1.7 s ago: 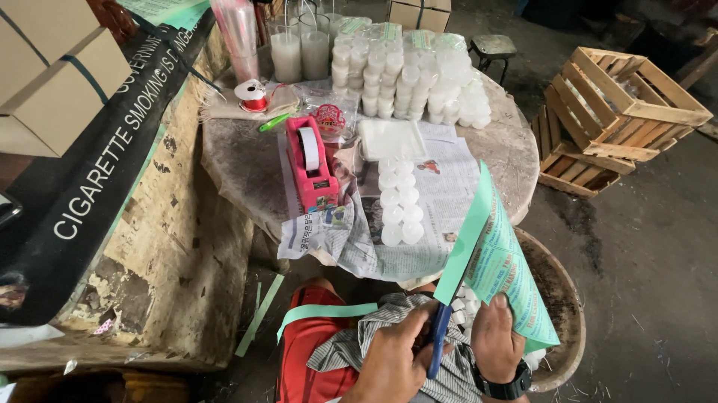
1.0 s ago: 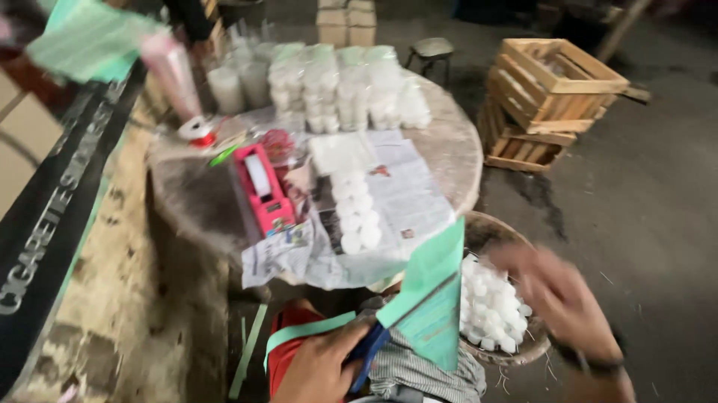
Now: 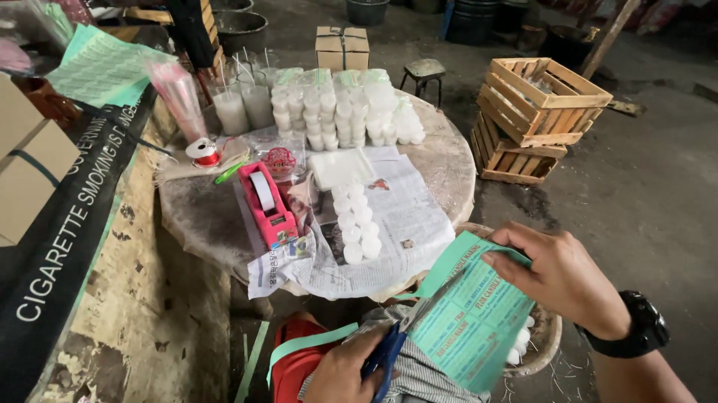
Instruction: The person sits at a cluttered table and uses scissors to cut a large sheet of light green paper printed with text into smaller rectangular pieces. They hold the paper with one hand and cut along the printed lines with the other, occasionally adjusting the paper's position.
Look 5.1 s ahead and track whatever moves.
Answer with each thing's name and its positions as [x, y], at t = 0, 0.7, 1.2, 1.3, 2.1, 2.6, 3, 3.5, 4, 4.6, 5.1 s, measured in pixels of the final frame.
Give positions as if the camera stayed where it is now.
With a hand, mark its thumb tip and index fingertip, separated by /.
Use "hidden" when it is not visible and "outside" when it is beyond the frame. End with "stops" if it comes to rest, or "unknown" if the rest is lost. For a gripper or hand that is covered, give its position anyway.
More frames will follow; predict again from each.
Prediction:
blue-handled scissors: [398, 334] [399, 337] [402, 332] [404, 330] [400, 325] [388, 318] [324, 310] [361, 270] [369, 228] [364, 320] [370, 337]
green printed label sheet: [471, 313] [467, 322] [465, 326] [463, 325] [452, 328] [448, 334] [442, 284] [442, 289] [442, 230] [446, 233] [470, 240]
green paper strip: hidden hidden hidden hidden hidden [405, 280] [406, 353] stops
left hand: [391, 370]/[390, 321] [393, 371]/[393, 323] [386, 371]/[395, 323] [387, 370]/[395, 322] [382, 367]/[388, 319] [377, 360]/[380, 314] [367, 345]/[345, 299] [394, 298]/[379, 295] [397, 243]/[381, 233] [376, 352]/[366, 323] [386, 372]/[365, 349]
right hand: [488, 260]/[493, 257] [480, 265]/[487, 261] [476, 266]/[482, 265] [474, 267]/[479, 266] [458, 273]/[465, 270] [456, 276]/[460, 274] [487, 231]/[502, 248] [501, 206]/[503, 220] [474, 265]/[468, 243] [465, 253]/[460, 255] [456, 268]/[449, 272]

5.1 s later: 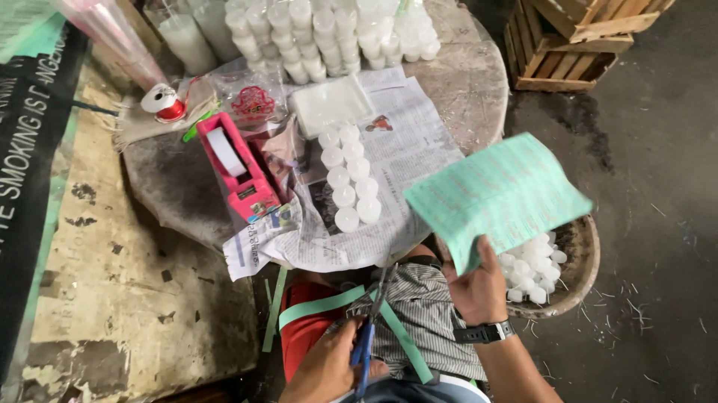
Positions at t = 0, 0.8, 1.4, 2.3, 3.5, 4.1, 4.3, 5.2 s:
blue-handled scissors: [370, 321] [414, 303] [410, 303] [406, 303] [404, 302] [403, 302] [404, 302] [377, 338]
green printed label sheet: [496, 199] [470, 242] [465, 244] [461, 241] [450, 255] [448, 254] [449, 254] [426, 335]
left hand: [387, 365]/[366, 333] [433, 350]/[406, 298] [431, 347]/[404, 293] [423, 343]/[403, 297] [427, 339]/[398, 290] [426, 334]/[395, 285] [425, 333]/[396, 284] [380, 379]/[367, 330]
right hand: [476, 237]/[466, 240] [453, 261]/[448, 282] [454, 258]/[459, 302] [444, 258]/[431, 291] [429, 276]/[426, 267] [425, 285]/[424, 279] [425, 287]/[425, 279] [452, 283]/[416, 238]

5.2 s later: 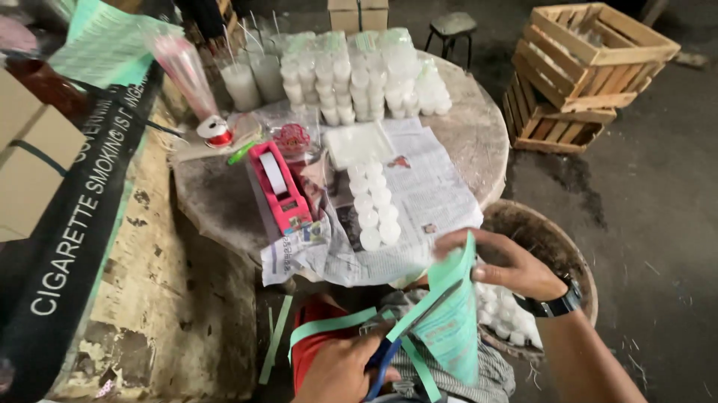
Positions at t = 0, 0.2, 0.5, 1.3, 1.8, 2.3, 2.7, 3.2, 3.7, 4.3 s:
blue-handled scissors: [396, 338] [388, 328] [398, 334] [409, 325] [410, 326] [409, 325] [410, 325] [406, 329] [406, 331] [391, 335]
green printed label sheet: [449, 313] [447, 309] [481, 314] [482, 324] [482, 326] [480, 328] [477, 329] [474, 333] [472, 334] [466, 333]
green paper strip: hidden hidden hidden hidden hidden hidden hidden hidden [428, 298] [399, 297]
left hand: [398, 374]/[387, 331] [393, 367]/[381, 334] [406, 374]/[392, 319] [422, 371]/[401, 312] [420, 370]/[402, 321] [421, 369]/[403, 312] [422, 367]/[403, 312] [413, 364]/[400, 305] [417, 363]/[399, 307] [404, 351]/[391, 310]
right hand: [472, 268]/[441, 238] [469, 262]/[465, 264] [481, 262]/[498, 266] [484, 270]/[523, 278] [486, 270]/[526, 278] [478, 272]/[517, 280] [475, 272]/[518, 278] [465, 278]/[500, 285] [462, 281]/[488, 287] [461, 281]/[483, 286]

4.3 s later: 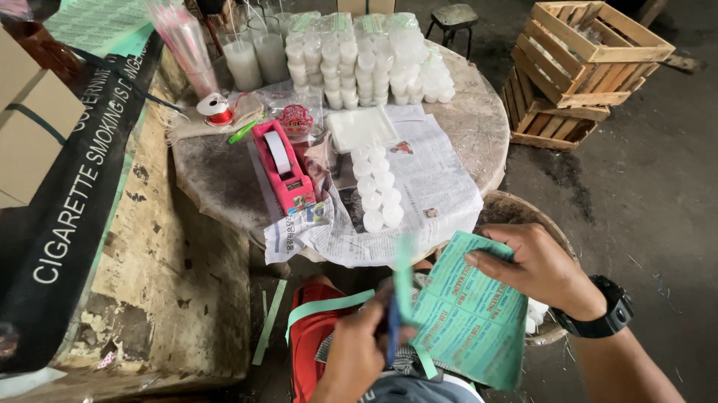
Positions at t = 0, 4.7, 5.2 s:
green printed label sheet: [471, 311] [458, 181] [463, 182]
right hand: [468, 262]/[489, 266] [499, 240]/[475, 240] [500, 219]/[493, 222]

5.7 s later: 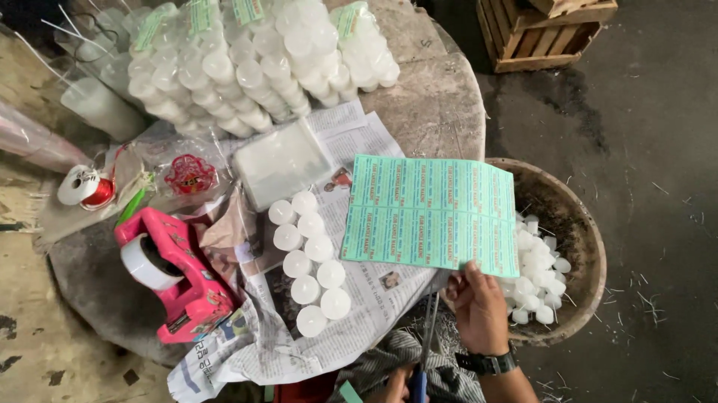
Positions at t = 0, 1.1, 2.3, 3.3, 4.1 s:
blue-handled scissors: [424, 356] [431, 344] [430, 321] stops
left hand: [417, 376]/[413, 368] [440, 395]/[423, 348] [446, 371]/[416, 329] stops
right hand: [473, 266]/[469, 283] [461, 281]/[447, 300] [453, 282]/[448, 311] [452, 282]/[442, 307] [451, 284]/[440, 305]

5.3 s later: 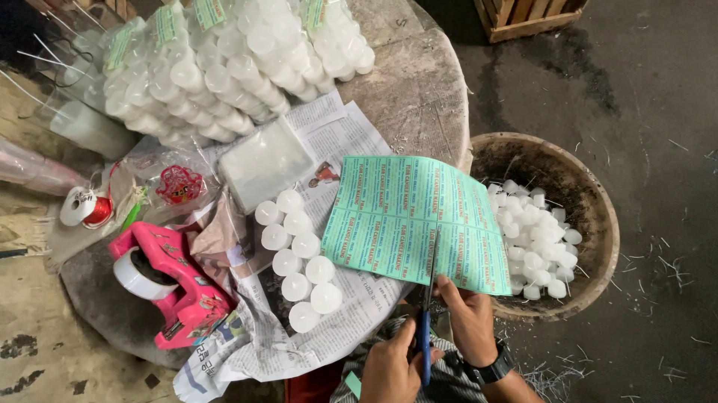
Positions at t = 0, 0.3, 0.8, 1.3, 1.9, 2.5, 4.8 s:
blue-handled scissors: [426, 302] [428, 299] [428, 294] [426, 291] [426, 282] [424, 273] hidden
green printed label sheet: [417, 222] [415, 225] [415, 230] [415, 234] [421, 233] [422, 236] outside
left hand: [441, 352]/[421, 322] [445, 347]/[423, 320] [445, 340]/[418, 303] [444, 334]/[423, 307] [442, 326]/[418, 320] [445, 318]/[422, 302] unknown
right hand: [443, 278]/[435, 298] [440, 284]/[435, 302] [442, 287]/[431, 297] [438, 289]/[429, 288] [437, 293]/[426, 307] [439, 299]/[428, 298] outside

